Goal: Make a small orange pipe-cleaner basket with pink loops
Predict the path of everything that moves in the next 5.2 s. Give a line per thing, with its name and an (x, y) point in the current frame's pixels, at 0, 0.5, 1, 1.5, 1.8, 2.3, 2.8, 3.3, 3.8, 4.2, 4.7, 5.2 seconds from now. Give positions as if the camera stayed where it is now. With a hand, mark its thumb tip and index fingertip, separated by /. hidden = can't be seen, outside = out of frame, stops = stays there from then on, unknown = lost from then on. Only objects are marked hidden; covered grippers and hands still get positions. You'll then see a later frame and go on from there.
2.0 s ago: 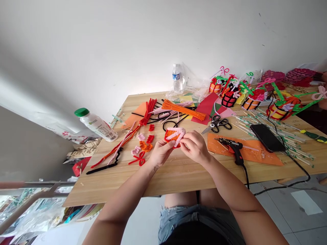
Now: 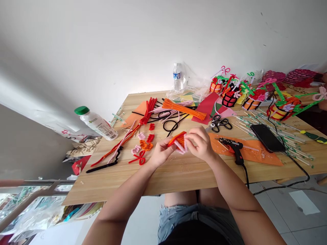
left hand: (177, 146)/(179, 144) (180, 147)/(181, 149) (179, 147)/(180, 145) (180, 149)/(181, 148) (177, 148)/(178, 146) (178, 147)/(178, 150) (174, 146)/(174, 146) (165, 142)/(171, 137) (169, 142)/(175, 137) stops
right hand: (188, 138)/(187, 139) (184, 142)/(183, 147) (184, 143)/(182, 145) (184, 143)/(184, 148) (189, 140)/(188, 142) (186, 141)/(184, 144) (191, 138)/(190, 140) (194, 133)/(194, 138) (185, 143)/(185, 146) (212, 124)/(207, 132) (185, 141)/(185, 145) (181, 146)/(181, 146)

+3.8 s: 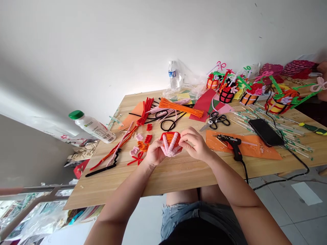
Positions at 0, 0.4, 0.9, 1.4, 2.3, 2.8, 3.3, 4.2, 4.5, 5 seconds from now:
small orange pipe-cleaner basket with pink ribs: (171, 144) (171, 142) (170, 142) (169, 142) (166, 139) (167, 139) (167, 139) (165, 138) (159, 134) (158, 132)
left hand: (166, 142)/(171, 137) (163, 141)/(170, 134) (165, 141)/(170, 136) (164, 141)/(171, 137) (159, 140)/(164, 133) (160, 140)/(166, 132) (159, 137)/(163, 134) (158, 138)/(161, 132) (151, 135)/(152, 130) (151, 133)/(149, 131)
right hand: (180, 142)/(181, 145) (207, 121)/(203, 130) (182, 140)/(182, 144) (177, 145)/(178, 145) (178, 140)/(180, 143) (177, 142)/(177, 144) (183, 137)/(184, 141) (175, 145)/(176, 146) (197, 128)/(198, 133) (211, 134)/(207, 141)

